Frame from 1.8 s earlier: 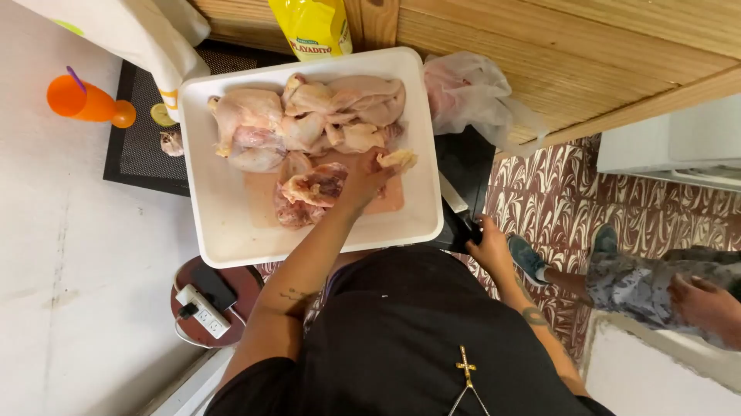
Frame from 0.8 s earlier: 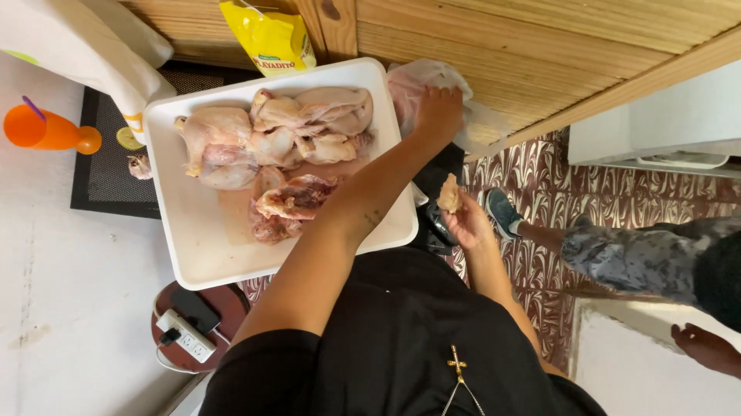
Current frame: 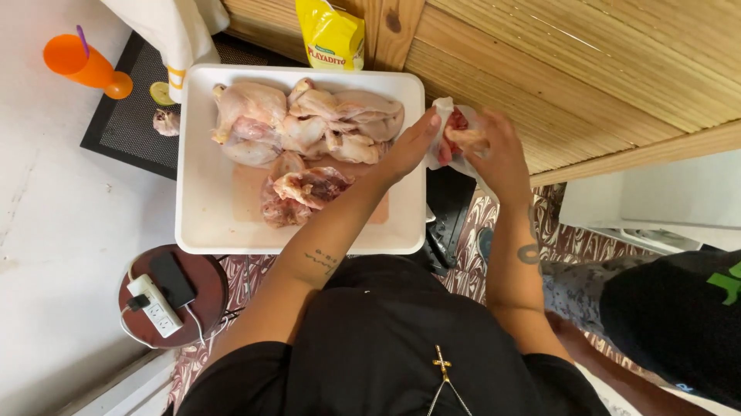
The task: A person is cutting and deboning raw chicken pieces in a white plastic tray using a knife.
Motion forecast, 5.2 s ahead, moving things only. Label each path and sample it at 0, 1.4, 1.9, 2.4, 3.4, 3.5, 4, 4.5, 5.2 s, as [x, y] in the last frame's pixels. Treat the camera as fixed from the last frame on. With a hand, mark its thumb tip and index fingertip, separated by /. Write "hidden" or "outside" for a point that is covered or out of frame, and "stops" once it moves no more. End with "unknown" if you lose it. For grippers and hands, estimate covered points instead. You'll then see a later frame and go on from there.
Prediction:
raw chicken back piece: [313, 186] [313, 186] [323, 176] [341, 140] [356, 102] stops
raw chicken breast piece: [280, 202] [280, 202] [280, 202] [280, 202] [280, 176] [281, 178] [296, 189] [309, 179] [312, 182]
left hand: [439, 115]/[452, 105] [239, 171]/[237, 166] [306, 198]/[304, 165] [301, 140]/[299, 121] [279, 181]/[270, 181] [279, 175]/[272, 181] [278, 174]/[279, 167] [289, 193]/[292, 170] [289, 200]/[292, 192]
right hand: [465, 148]/[475, 114] [410, 201]/[415, 196] [334, 198]/[337, 164] [370, 132]/[371, 131] [284, 187]/[316, 183] [288, 187]/[316, 178] [319, 191]/[310, 211] [335, 198]/[343, 195] [341, 200]/[348, 201]

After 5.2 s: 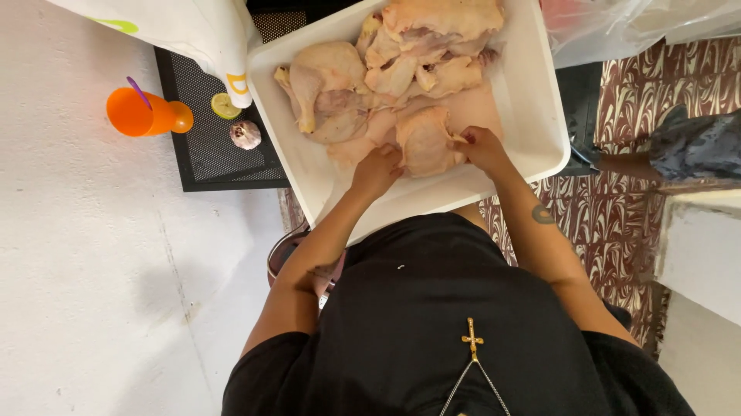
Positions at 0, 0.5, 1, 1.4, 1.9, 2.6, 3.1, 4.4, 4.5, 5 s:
raw chicken breast piece: [426, 141] [432, 141] [408, 122] [393, 148] [403, 146] [451, 148] [464, 146] [503, 140] [511, 143] [512, 146]
left hand: [405, 169]/[401, 158] [411, 175]/[399, 142] [417, 141]/[398, 103] [382, 122]/[382, 107] [398, 139]/[389, 126] [447, 142]/[448, 131] [449, 125]/[459, 117] [480, 137]/[475, 133] [484, 140]/[470, 138] [493, 143]/[478, 147]
right hand: [453, 143]/[458, 141] [457, 132]/[463, 139] [448, 116]/[446, 111] [412, 151]/[415, 128] [405, 157]/[419, 137] [444, 179]/[446, 152] [492, 165]/[504, 169] [487, 159]/[496, 149] [500, 144]/[506, 142] [498, 124]/[514, 99]

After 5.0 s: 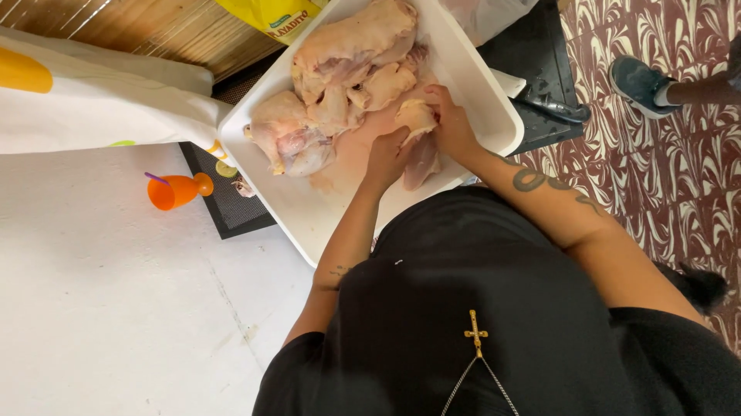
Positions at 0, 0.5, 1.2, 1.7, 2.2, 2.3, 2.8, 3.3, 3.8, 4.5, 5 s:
raw chicken breast piece: [419, 141] [420, 140] [418, 133] [403, 135] [402, 140] [397, 146] [393, 154] [384, 148] [391, 140] [416, 121] [430, 136]
left hand: [416, 139]/[407, 147] [409, 137]/[394, 144] [421, 141]/[412, 137] [400, 131]/[393, 127] [387, 122]/[381, 118] [388, 124]/[383, 124] [388, 115]/[403, 126] [368, 117]/[352, 103] [382, 113]/[379, 114] [424, 124]/[421, 126] [421, 119]/[418, 130]
right hand: [423, 118]/[427, 91] [440, 123]/[445, 99] [424, 127]/[424, 113] [398, 114]/[402, 102] [405, 126]/[400, 100] [393, 132]/[393, 100] [392, 124]/[394, 106] [390, 128]/[389, 108] [372, 165]/[398, 109] [420, 98]/[407, 92] [419, 112]/[394, 124]

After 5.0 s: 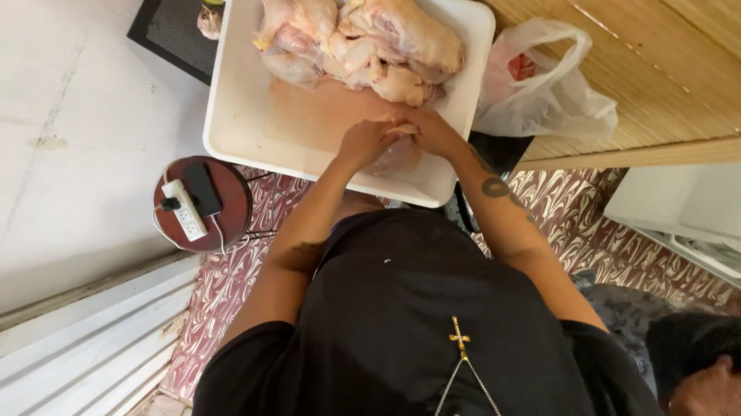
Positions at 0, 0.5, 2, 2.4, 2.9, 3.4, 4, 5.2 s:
left hand: [404, 131]/[391, 137] [411, 144]/[397, 141] [391, 119]/[383, 118] [388, 162]/[373, 144] [385, 133]/[375, 122] [407, 135]/[397, 129] [395, 150]/[385, 140] [382, 151]/[373, 142]
right hand: [409, 124]/[387, 113] [419, 151]/[406, 130] [421, 119]/[417, 115] [414, 121]/[414, 123] [414, 136]/[419, 117] [407, 137]/[412, 130] [414, 133]/[416, 129] [409, 147]/[413, 142]

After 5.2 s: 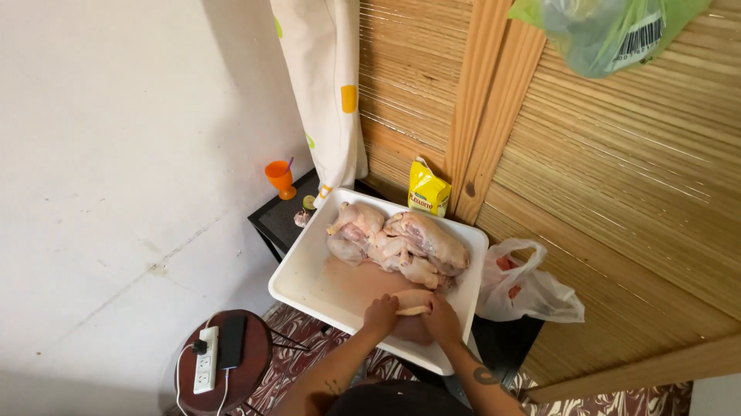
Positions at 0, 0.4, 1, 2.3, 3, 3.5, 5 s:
raw chicken breast piece: [412, 313] [410, 311] [409, 311] [410, 312] [403, 305] [410, 312] [386, 284]
left hand: [401, 315]/[395, 307] [393, 308]/[394, 304] [393, 307]/[394, 305] [392, 307]/[393, 305] [374, 292]/[374, 286] [422, 320]/[427, 304] [377, 284]/[397, 273]
right hand: [423, 310]/[427, 307] [424, 310]/[428, 309] [422, 309]/[426, 308] [427, 308]/[425, 308] [430, 305]/[426, 305] [430, 293]/[431, 283] [379, 284]/[398, 272]

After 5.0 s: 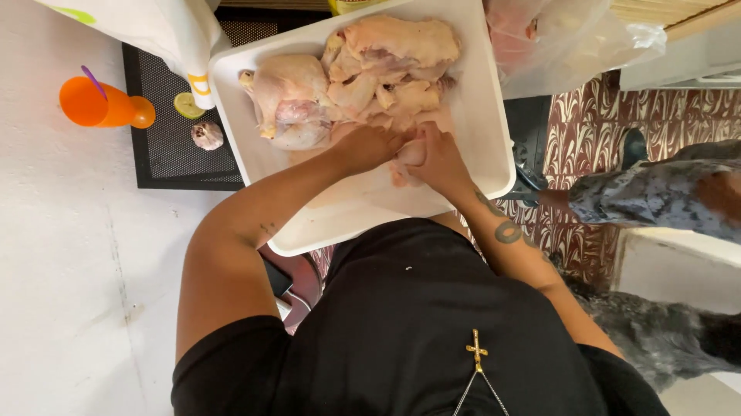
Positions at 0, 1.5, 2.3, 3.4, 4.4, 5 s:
black-handled kitchen knife: [521, 173] [511, 164] [463, 136] [492, 156] [531, 130] [517, 134]
raw chicken breast piece: [409, 158] [418, 155] [427, 141] [427, 148] [418, 156] [412, 156]
left hand: [392, 160]/[407, 133] [404, 137]/[417, 122] [423, 151]/[412, 156] [384, 135]/[380, 140] [385, 173]/[375, 169] [390, 145]/[385, 157]
right hand: [407, 170]/[418, 138] [515, 189]/[524, 173] [465, 208]/[472, 177] [490, 237]/[500, 207] [529, 205]/[548, 178] [519, 203]/[536, 176]

